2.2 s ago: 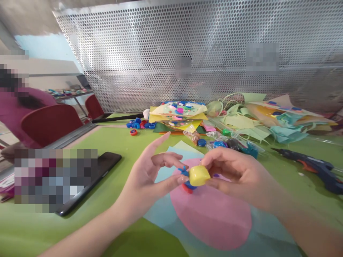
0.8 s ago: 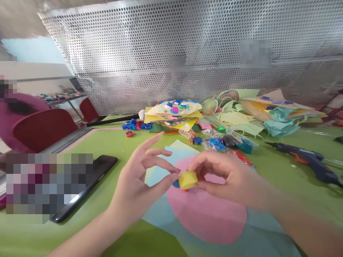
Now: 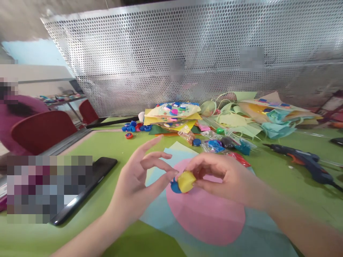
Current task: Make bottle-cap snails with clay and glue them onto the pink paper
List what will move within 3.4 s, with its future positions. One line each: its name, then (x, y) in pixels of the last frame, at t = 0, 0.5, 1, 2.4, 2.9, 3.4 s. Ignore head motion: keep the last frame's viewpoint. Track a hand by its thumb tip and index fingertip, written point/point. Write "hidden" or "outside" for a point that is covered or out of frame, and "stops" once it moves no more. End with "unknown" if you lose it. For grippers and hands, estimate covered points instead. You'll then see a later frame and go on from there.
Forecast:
yellow bottle-cap snail with blue clay body: (184, 182) (187, 197) (170, 168) (178, 165) stops
dark blue hot glue gun: (303, 159) (303, 159) (303, 159) (303, 159) (300, 158) (299, 152)
left hand: (173, 170)/(161, 136) (183, 183)/(196, 172) (167, 161)/(175, 158) (177, 168)/(174, 163) (177, 164)/(177, 165) (174, 164)/(174, 166)
right hand: (194, 184)/(188, 176) (192, 190)/(180, 164) (192, 159)/(188, 158) (196, 162)/(193, 164) (294, 145)/(294, 143) (297, 155)/(299, 155)

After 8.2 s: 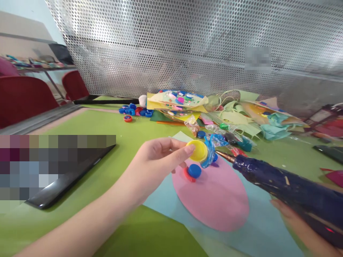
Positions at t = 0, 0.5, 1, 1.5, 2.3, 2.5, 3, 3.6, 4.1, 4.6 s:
yellow bottle-cap snail with blue clay body: (200, 151) (201, 156) (204, 158) (207, 162) (230, 176) (227, 177) stops
dark blue hot glue gun: hidden (322, 151) (299, 158) (302, 160) stops
left hand: (197, 153)/(193, 156) (202, 151)/(195, 159) (202, 153)/(198, 161) (206, 157)/(201, 169) (188, 137)/(189, 146) (187, 136)/(189, 147) (184, 137)/(189, 147) (209, 200)/(230, 159) (215, 199)/(229, 159) (217, 189)/(224, 150)

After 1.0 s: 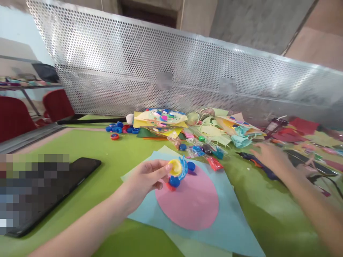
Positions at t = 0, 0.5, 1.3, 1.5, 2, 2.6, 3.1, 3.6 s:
yellow bottle-cap snail with blue clay body: (177, 168) (180, 171) (205, 183) (203, 184) stops
left hand: (175, 164)/(173, 171) (177, 167)/(175, 177) (165, 152)/(168, 160) (164, 152)/(168, 160) (163, 152)/(168, 160) (185, 205)/(198, 167) (191, 204)/(199, 168) (191, 195)/(194, 160)
right hand: (237, 146)/(239, 146) (183, 181)/(177, 159) (212, 184)/(202, 180) (216, 184)/(199, 181) (229, 196)/(202, 185) (229, 200)/(201, 184) (233, 201)/(205, 184) (233, 204)/(207, 192)

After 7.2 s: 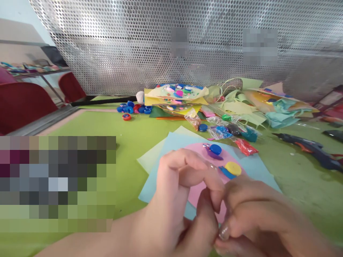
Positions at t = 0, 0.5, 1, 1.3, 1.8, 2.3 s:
left hand: (208, 196)/(219, 178) (201, 189)/(214, 169) (190, 183)/(203, 154) (201, 180)/(200, 149) (207, 190)/(202, 158) (213, 183)/(209, 160)

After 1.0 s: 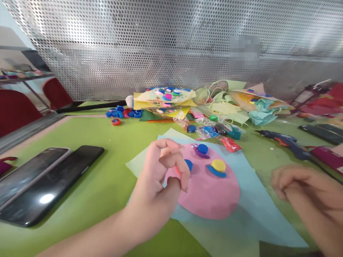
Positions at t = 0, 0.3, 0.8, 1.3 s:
left hand: (173, 184)/(180, 155) (182, 180)/(178, 151) (187, 188)/(178, 159) (189, 181)/(182, 161)
right hand: (279, 181)/(271, 184) (235, 199)/(226, 186) (234, 207)/(219, 190) (233, 205)/(219, 190)

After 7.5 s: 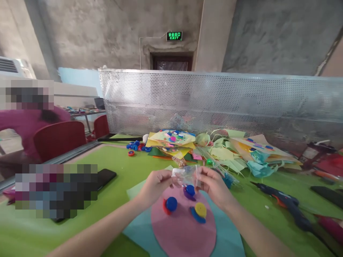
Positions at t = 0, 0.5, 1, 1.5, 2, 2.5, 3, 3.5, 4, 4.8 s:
clear bag of white clay: (185, 176) (192, 178) (185, 183) (165, 184) (155, 178) (147, 173) (141, 170) stops
clear bag of blue clay: (200, 173) (200, 173) (200, 173) (200, 173) (200, 173) (200, 175) (214, 167) (223, 174) (199, 162) (199, 162)
left hand: (177, 178)/(177, 187) (181, 197)/(197, 195) (180, 198)/(187, 197) (176, 202)/(188, 192) (150, 163)/(155, 164) (159, 175)/(160, 162) (161, 177)/(164, 165) (155, 176)/(170, 169) (153, 177)/(168, 172) (150, 178)/(159, 179)
right hand: (193, 173)/(196, 178) (192, 181)/(185, 165) (185, 186)/(178, 173) (180, 201)/(175, 174) (211, 169)/(207, 164) (203, 183)/(196, 170) (212, 169)/(209, 164) (221, 166)/(222, 166) (217, 164)/(217, 162) (221, 174)/(225, 172)

